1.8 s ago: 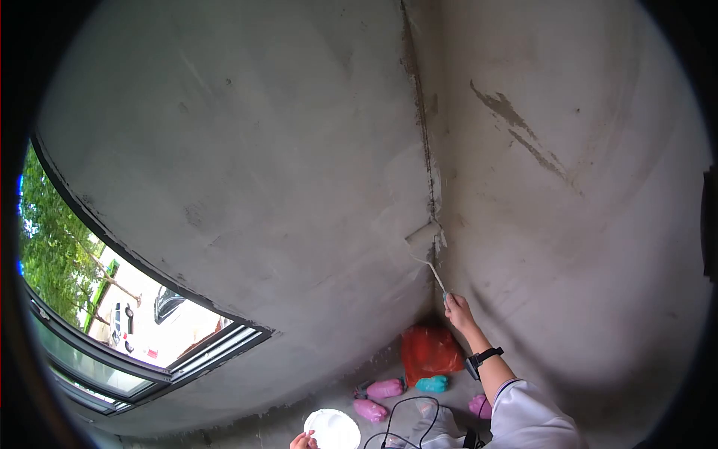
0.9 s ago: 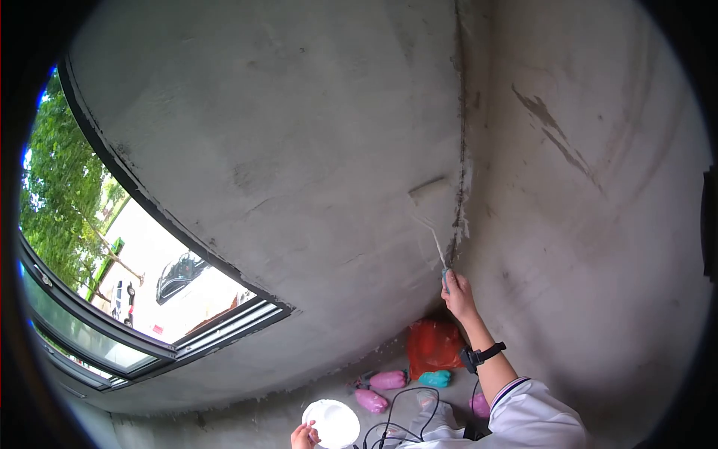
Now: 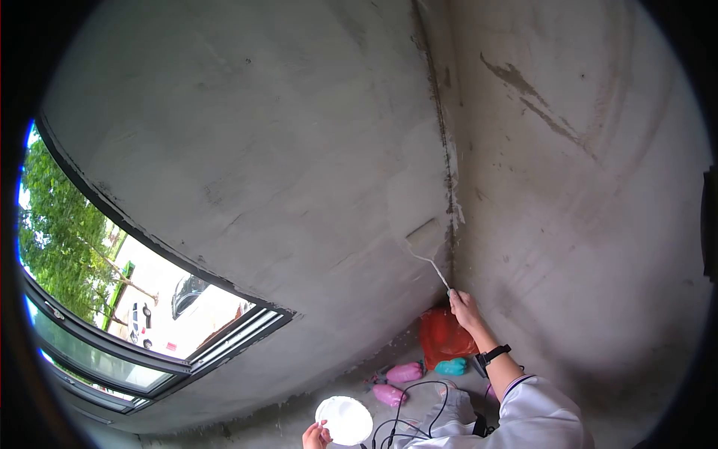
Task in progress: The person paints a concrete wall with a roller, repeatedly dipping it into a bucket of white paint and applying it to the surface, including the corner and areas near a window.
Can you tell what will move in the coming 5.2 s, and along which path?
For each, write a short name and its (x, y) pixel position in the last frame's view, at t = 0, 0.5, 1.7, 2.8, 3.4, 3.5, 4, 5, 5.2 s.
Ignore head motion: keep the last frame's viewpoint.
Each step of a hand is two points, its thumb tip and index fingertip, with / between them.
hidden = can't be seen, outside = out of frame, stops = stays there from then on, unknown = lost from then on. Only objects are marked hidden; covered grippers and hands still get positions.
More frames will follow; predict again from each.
small paint roller with blue handle: (433, 263) (412, 230) (427, 287) (422, 301) (408, 301) (414, 303) (418, 305) (451, 271) (451, 274)
white plastic paint bucket: (344, 421) (337, 426) (350, 421) (355, 424) (346, 410) (347, 406) (353, 398) (341, 406) (354, 401)
left hand: (318, 428)/(326, 426) (312, 431)/(319, 429) (324, 426)/(331, 425) (331, 433)/(335, 429) (318, 420)/(324, 415) (320, 414)/(326, 410) (328, 406)/(333, 403) (313, 408)/(322, 407) (328, 403)/(335, 402)
right hand: (451, 292)/(453, 305) (437, 267)/(436, 284) (442, 308)/(447, 317) (429, 317)/(434, 327) (419, 322)/(426, 331) (423, 319)/(429, 328) (420, 317)/(423, 323) (463, 289)/(464, 298) (460, 291)/(463, 300)

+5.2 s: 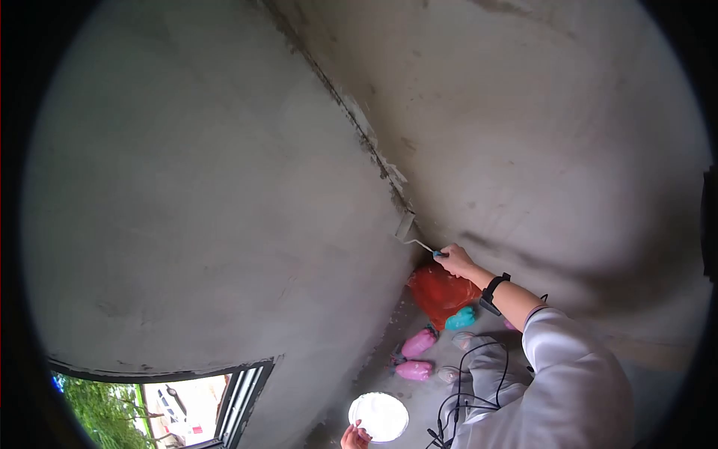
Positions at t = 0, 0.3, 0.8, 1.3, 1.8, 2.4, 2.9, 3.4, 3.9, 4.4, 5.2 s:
small paint roller with blue handle: (416, 241) (412, 242) (412, 248) (411, 244) (414, 231) (413, 234) (408, 222) (409, 234) (408, 246) (391, 262) (422, 271)
white plastic paint bucket: (378, 416) (385, 404) (380, 413) (389, 423) (382, 419) (385, 415) (376, 426) (391, 411) (369, 403) (347, 415) (386, 382)
left hand: (353, 430)/(360, 425) (367, 424)/(368, 418) (366, 432)/(366, 426) (367, 441)/(369, 434) (368, 438)/(368, 432) (366, 437)/(367, 429) (362, 441)/(364, 434) (373, 427)/(377, 421) (362, 419)/(364, 409) (343, 426)/(350, 421) (383, 380)/(386, 380)
right hand: (434, 257)/(441, 264) (436, 262)/(437, 267) (436, 255)/(439, 262) (438, 253)/(440, 260) (449, 243)/(446, 248) (443, 247)/(444, 251) (451, 240)/(449, 242) (439, 250)/(439, 254) (434, 257)/(435, 260) (424, 272)/(424, 273) (437, 274)/(437, 277)

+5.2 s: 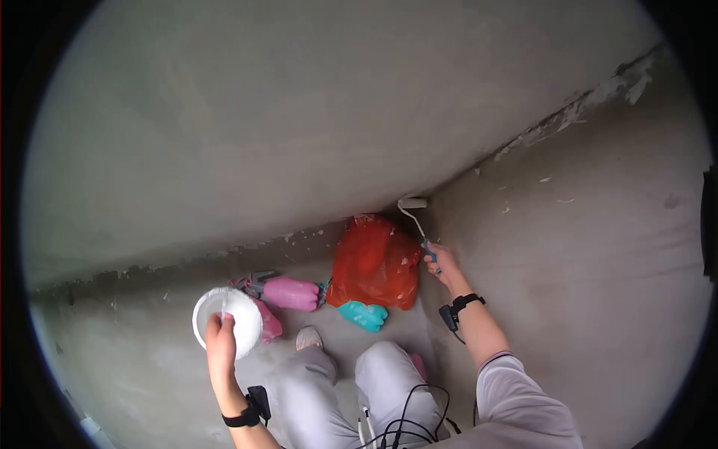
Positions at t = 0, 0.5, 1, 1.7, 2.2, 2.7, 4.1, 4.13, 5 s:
small paint roller with blue handle: (416, 221) (409, 234) (447, 218) (386, 236) (437, 229) (528, 199) (552, 144) (556, 140) (428, 220)
white plastic paint bucket: (228, 322) (323, 293) (294, 296) (276, 320) (295, 313) (296, 307) (295, 313) (296, 314) (278, 321)
left hand: (226, 316)/(230, 320) (303, 285)/(305, 288) (284, 286)/(286, 287) (275, 307)/(272, 305) (282, 297)/(283, 294) (290, 291)/(287, 289) (284, 305)/(281, 302) (284, 306)/(282, 302) (268, 312)/(268, 312)
right hand: (430, 242)/(425, 246) (417, 253)/(415, 255) (454, 256)/(446, 252) (400, 249)/(396, 252) (450, 261)/(444, 257) (525, 248)/(514, 236) (539, 210)/(534, 180) (543, 208)/(538, 178) (432, 252)/(420, 248)

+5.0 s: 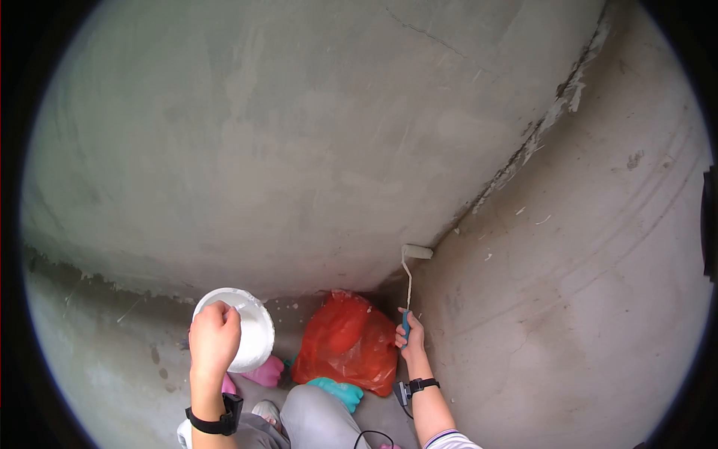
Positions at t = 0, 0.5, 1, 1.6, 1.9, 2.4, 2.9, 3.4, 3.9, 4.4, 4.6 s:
small paint roller with blue handle: (409, 278) (442, 253) (459, 231) (385, 303) (374, 310) (409, 292) (390, 297) (368, 307) (328, 340) (284, 351) (278, 352)
white plastic paint bucket: (238, 329) (248, 334) (235, 330) (224, 323) (226, 330) (220, 334) (215, 332) (255, 335) (253, 326) (270, 341) (264, 339)
left hand: (230, 312)/(230, 318) (245, 310)/(244, 319) (245, 306)/(243, 317) (238, 310)/(236, 323) (241, 313)/(238, 325) (249, 315)/(247, 323) (246, 313)/(242, 322) (249, 307)/(247, 312) (256, 305)/(258, 309) (262, 312)/(266, 318) (269, 319)/(272, 324)
right hand: (414, 311)/(402, 309) (447, 290)/(437, 302) (459, 267)/(447, 282) (392, 325)/(387, 337) (385, 326)/(382, 336) (420, 313)/(413, 325) (396, 320)/(389, 331) (381, 325)/(377, 337) (372, 364)/(376, 355) (322, 370)/(322, 363) (301, 376)/(300, 368)

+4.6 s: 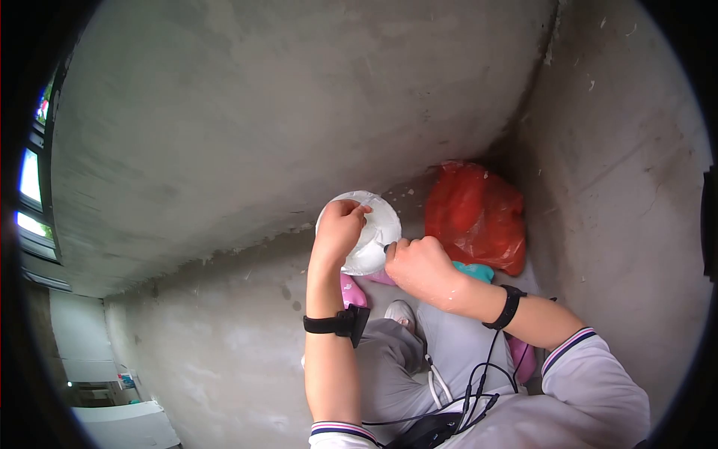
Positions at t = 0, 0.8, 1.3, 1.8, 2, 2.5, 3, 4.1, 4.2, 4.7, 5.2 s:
small paint roller with blue handle: (379, 242) (374, 252) (347, 259) (352, 235) (350, 235) (360, 233) (390, 245) (537, 121) (539, 117) (538, 99) (519, 137)
white plastic paint bucket: (361, 232) (323, 207) (334, 236) (340, 219) (341, 219) (347, 216) (374, 220) (354, 213) stops
left hand: (361, 208)/(367, 213) (352, 215)/(356, 205) (316, 209)/(325, 205) (313, 207)/(322, 201) (314, 208)/(322, 203) (320, 198)/(328, 190) (338, 194)/(347, 187) (325, 196)/(333, 189) (326, 194)/(335, 187) (330, 196)/(340, 190) (324, 201)/(334, 194)
right hand: (408, 264)/(406, 255) (377, 261)/(374, 236) (368, 258)/(360, 278) (378, 258)/(380, 248) (375, 256)/(376, 251) (382, 243)/(397, 242) (425, 259)/(441, 265) (552, 166)/(546, 191) (554, 160)/(546, 183) (551, 142)/(544, 163) (529, 171)/(521, 191)

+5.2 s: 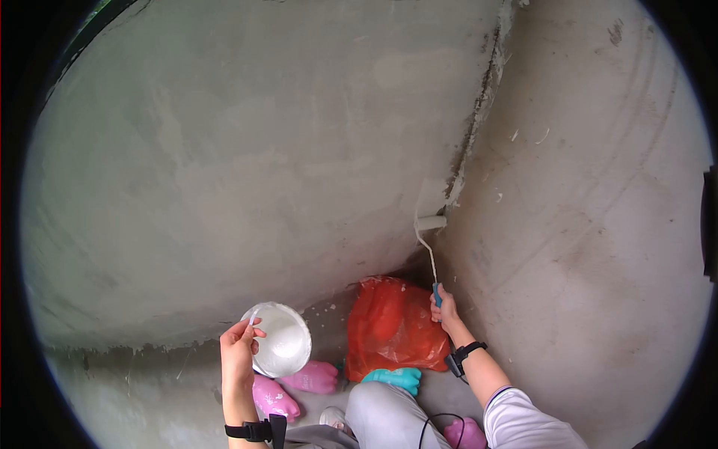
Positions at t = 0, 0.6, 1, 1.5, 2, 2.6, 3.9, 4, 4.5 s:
small paint roller with blue handle: (431, 253) (417, 281) (417, 281) (441, 269) (434, 262) (431, 257) (422, 250) (449, 228) (392, 248)
white plastic paint bucket: (276, 339) (280, 343) (283, 343) (289, 345) (295, 346) (298, 341) (293, 344) stops
left hand: (251, 327)/(260, 321) (257, 330)/(266, 325) (262, 329)/(272, 324) (270, 329)/(279, 323) (270, 331)/(281, 326) stops
right hand: (442, 282)/(436, 301) (428, 302)/(424, 319) (429, 306)/(425, 323) (442, 314)/(454, 314) (427, 298)/(436, 290) (421, 296)/(436, 284) (418, 291)/(434, 274) (434, 276)/(451, 261) (382, 309)/(403, 286)

